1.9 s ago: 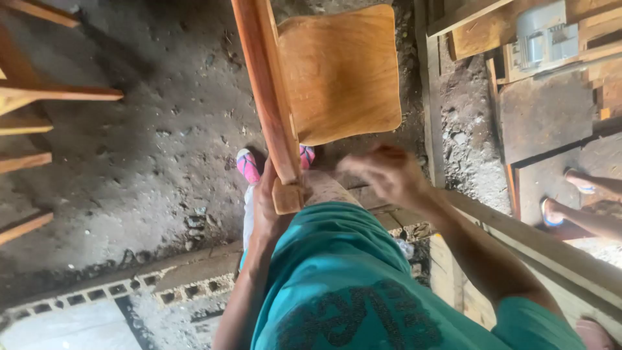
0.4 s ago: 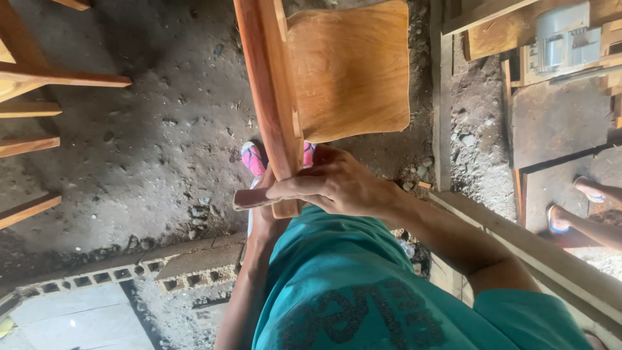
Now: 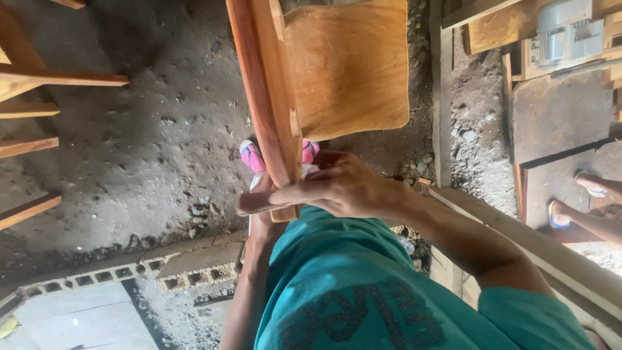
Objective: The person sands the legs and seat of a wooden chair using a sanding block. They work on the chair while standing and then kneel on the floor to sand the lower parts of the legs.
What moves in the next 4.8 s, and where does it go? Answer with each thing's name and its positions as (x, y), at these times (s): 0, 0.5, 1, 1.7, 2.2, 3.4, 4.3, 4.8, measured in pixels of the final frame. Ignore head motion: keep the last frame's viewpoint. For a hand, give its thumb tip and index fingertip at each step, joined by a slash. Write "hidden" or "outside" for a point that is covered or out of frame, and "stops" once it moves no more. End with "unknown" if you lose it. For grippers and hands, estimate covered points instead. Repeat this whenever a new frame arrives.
folded brown sandpaper: (262, 202) (279, 198) (261, 201) (292, 197) (256, 196) (348, 173) (292, 196) (277, 190)
left hand: (299, 193)/(284, 167) (295, 193)/(285, 173) (294, 196)/(282, 171) (295, 220)/(270, 191) (287, 220)/(226, 159) (276, 232)/(266, 192) (295, 222)/(279, 197) (287, 225)/(269, 196)
right hand: (294, 197)/(273, 198) (308, 197)/(291, 197) (291, 194)/(267, 195) (329, 184)/(313, 185) (278, 196)/(257, 198) (382, 172)/(367, 169) (322, 196)/(305, 192) (300, 188)/(282, 180)

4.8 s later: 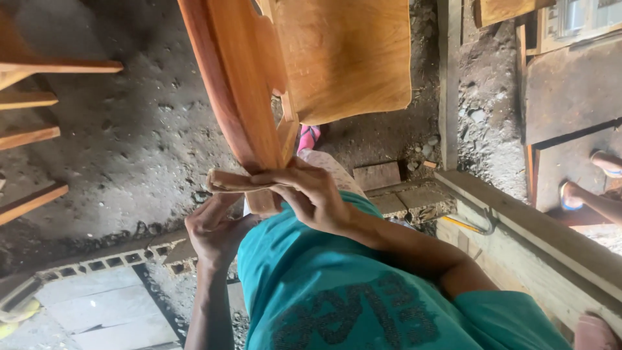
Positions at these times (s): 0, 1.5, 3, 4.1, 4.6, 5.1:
folded brown sandpaper: (243, 183) (268, 193) (302, 182) (294, 166) (263, 179) (248, 178)
left hand: (267, 217)/(247, 187) (262, 214)/(247, 184) (265, 217)/(248, 187) (288, 207)/(244, 160) (288, 173)/(255, 166) (283, 166)/(256, 167)
right hand: (269, 180)/(248, 172) (300, 195)/(283, 189) (327, 187)/(311, 181) (297, 173)/(299, 156) (275, 180)/(283, 174) (268, 185)/(284, 178)

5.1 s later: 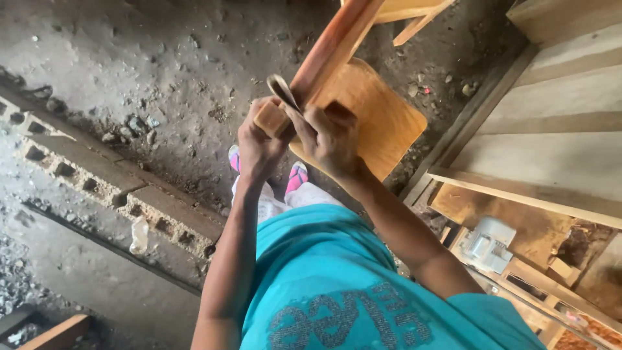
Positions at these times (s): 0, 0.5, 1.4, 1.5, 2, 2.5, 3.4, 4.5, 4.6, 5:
folded brown sandpaper: (284, 93) (320, 112) (279, 93) (302, 110) (288, 103) (285, 95) (297, 103) (288, 93) (292, 93) (309, 115)
right hand: (291, 111)/(302, 121) (320, 119)/(328, 128) (282, 106)/(289, 110) (300, 115)/(317, 127) (289, 111)/(304, 120) (287, 108)/(297, 112) (294, 111)/(314, 123) (281, 102)/(301, 115) (290, 103)/(307, 120) (302, 120)/(317, 135)

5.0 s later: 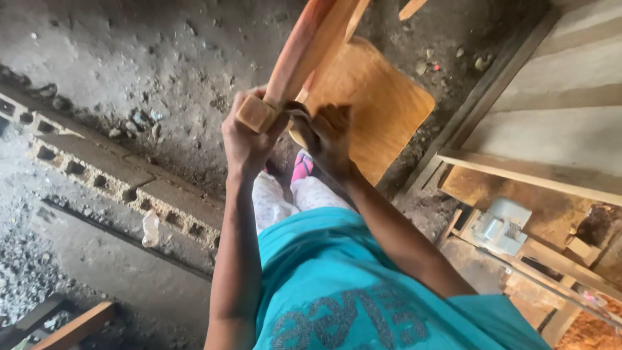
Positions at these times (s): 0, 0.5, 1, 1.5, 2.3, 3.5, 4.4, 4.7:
folded brown sandpaper: (297, 111) (345, 127) (322, 121) (270, 117) (365, 117) (264, 87) (272, 81) (268, 89)
left hand: (284, 117)/(265, 95) (286, 114)/(267, 93) (288, 118)/(266, 89) (285, 126)/(264, 97) (268, 142)/(261, 92) (253, 79)/(244, 73) (259, 73)/(244, 63) (265, 99)/(254, 88)
right hand: (290, 116)/(307, 131) (336, 125)/(340, 139) (324, 131)/(318, 111) (298, 138)/(273, 116) (370, 132)/(376, 119) (280, 106)/(287, 123) (297, 93)/(294, 107) (290, 103)/(287, 115)

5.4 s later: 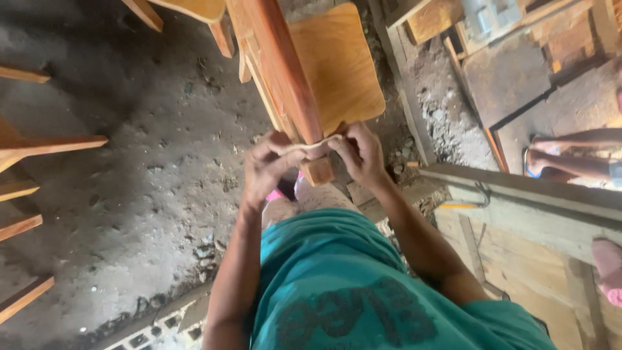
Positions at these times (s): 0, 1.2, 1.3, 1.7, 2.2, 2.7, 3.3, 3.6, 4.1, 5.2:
folded brown sandpaper: (311, 149) (298, 142) (299, 131) (297, 145) (298, 138) (296, 136) (299, 147) (303, 149) (326, 125) (307, 146)
left hand: (303, 155)/(289, 158) (303, 148)/(293, 151) (298, 142)/(275, 152) (309, 145)/(300, 148) (293, 145)/(283, 151) (293, 145)/(281, 146) (297, 155)/(289, 149) (298, 158)/(289, 155) (307, 99)/(284, 98) (290, 45)/(286, 42)
right hand: (333, 137)/(340, 142) (324, 91)/(326, 115) (325, 82)/(327, 103) (315, 95)/(315, 115) (321, 86)/(315, 108) (318, 82)/(313, 104) (323, 103)/(320, 121) (325, 106)/(320, 127) (338, 134)/(339, 125) (312, 146)/(332, 145)

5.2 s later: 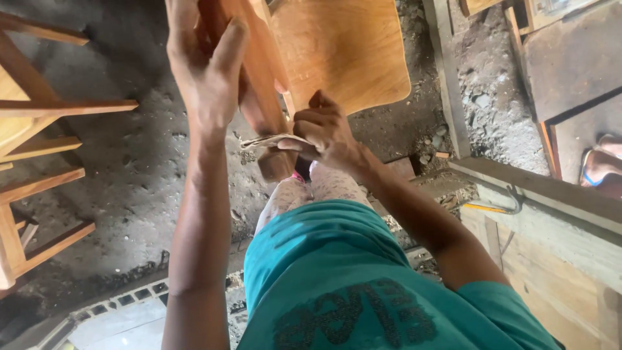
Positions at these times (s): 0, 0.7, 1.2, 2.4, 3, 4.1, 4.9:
folded brown sandpaper: (274, 142) (278, 133) (266, 146) (371, 128) (264, 166) (281, 148) (270, 144)
left hand: (231, 28)/(219, 27) (288, 184)/(262, 148) (288, 186)/(264, 156) (256, 193)/(246, 166) (305, 159)/(267, 119) (267, 177)/(244, 127) (264, 150)/(256, 149)
right hand: (278, 143)/(305, 142) (283, 141)/(293, 140) (268, 145)/(289, 143) (378, 132)/(370, 123) (294, 163)/(278, 157) (288, 151)/(294, 136) (286, 147)/(293, 140)

